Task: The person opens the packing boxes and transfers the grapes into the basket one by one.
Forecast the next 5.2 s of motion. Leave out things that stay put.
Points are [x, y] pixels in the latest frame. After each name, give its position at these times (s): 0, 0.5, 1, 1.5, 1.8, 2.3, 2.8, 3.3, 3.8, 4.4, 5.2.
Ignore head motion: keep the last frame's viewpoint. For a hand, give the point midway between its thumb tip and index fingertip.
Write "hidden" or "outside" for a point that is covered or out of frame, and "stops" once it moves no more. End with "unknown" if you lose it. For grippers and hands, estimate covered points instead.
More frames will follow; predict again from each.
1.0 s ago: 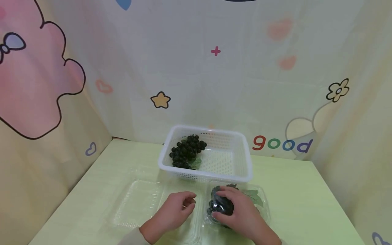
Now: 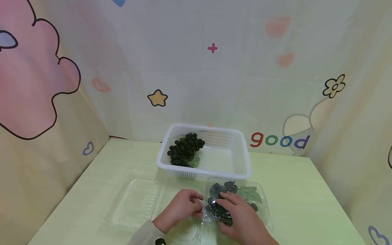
clear plastic clamshell box: [236, 203] [236, 204] [236, 204] [236, 204] [236, 203] [234, 203] [234, 203] [241, 206] [249, 205] [259, 199] [272, 197]
bunch of dark grapes with a leaf: [229, 202] [230, 202] [230, 202] [230, 202] [230, 202] [230, 203] [230, 204] [237, 207] [246, 207] [258, 202] [270, 200]
left hand: [206, 198] [207, 199] [208, 197] [207, 198] [207, 198] [208, 198] [207, 199] [215, 207] [227, 209] [242, 205] [254, 200]
right hand: [217, 207] [216, 206] [216, 205] [214, 203] [225, 207] [249, 211] [252, 208] [261, 204] [269, 197] [276, 192] [286, 189]

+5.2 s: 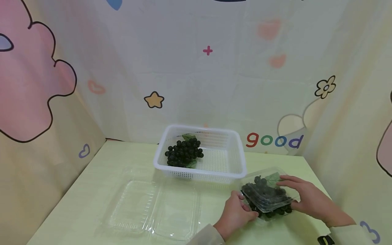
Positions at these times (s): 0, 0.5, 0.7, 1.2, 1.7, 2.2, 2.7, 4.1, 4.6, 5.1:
clear plastic clamshell box: [268, 195] [272, 195] [274, 194] [276, 192] [274, 188] [271, 190] [267, 196] [263, 205] stops
bunch of dark grapes with a leaf: [266, 199] [270, 199] [271, 199] [271, 200] [269, 200] [262, 206] [254, 209] [248, 212] stops
left hand: [250, 199] [250, 197] [250, 195] [249, 194] [244, 194] [236, 192] [227, 192] [221, 194] [221, 204] [227, 211]
right hand: [281, 188] [286, 186] [287, 183] [289, 170] [288, 156] [291, 155] [285, 163] [277, 176] [265, 191] [261, 197]

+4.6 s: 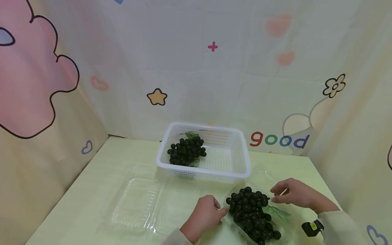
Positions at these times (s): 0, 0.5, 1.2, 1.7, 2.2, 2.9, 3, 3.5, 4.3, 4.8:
clear plastic clamshell box: [265, 206] [265, 207] [258, 213] [253, 214] [250, 215] stops
bunch of dark grapes with a leaf: [251, 213] [250, 214] [237, 212] [232, 210] [228, 210] [227, 210] stops
left hand: [224, 204] [230, 211] [218, 196] [213, 196] [209, 194] stops
right hand: [269, 191] [265, 198] [258, 203] [253, 204] [249, 204] [250, 194] [249, 194] [245, 197] [226, 194] [222, 191]

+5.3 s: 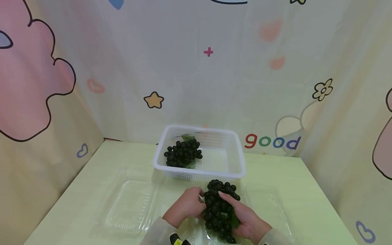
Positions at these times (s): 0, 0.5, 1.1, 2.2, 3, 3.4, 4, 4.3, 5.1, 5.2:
bunch of dark grapes with a leaf: [220, 208] [221, 208] [220, 207] [224, 206] [228, 200] [233, 188] [235, 166] [236, 154] [230, 137] [228, 139]
right hand: [217, 191] [215, 191] [213, 191] [221, 191] [225, 186] [230, 175] [232, 155] [232, 146] [226, 129] [225, 131]

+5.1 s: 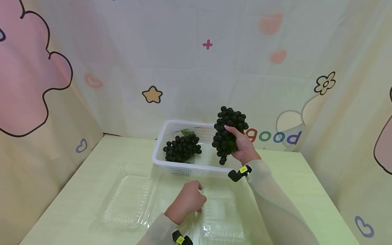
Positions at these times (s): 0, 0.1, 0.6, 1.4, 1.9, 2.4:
bunch of dark grapes with a leaf: [229, 132] [228, 134] [223, 140] [218, 147] [217, 150] [217, 151]
right hand: [226, 124] [224, 126] [218, 135] [213, 140] [215, 143] [217, 145]

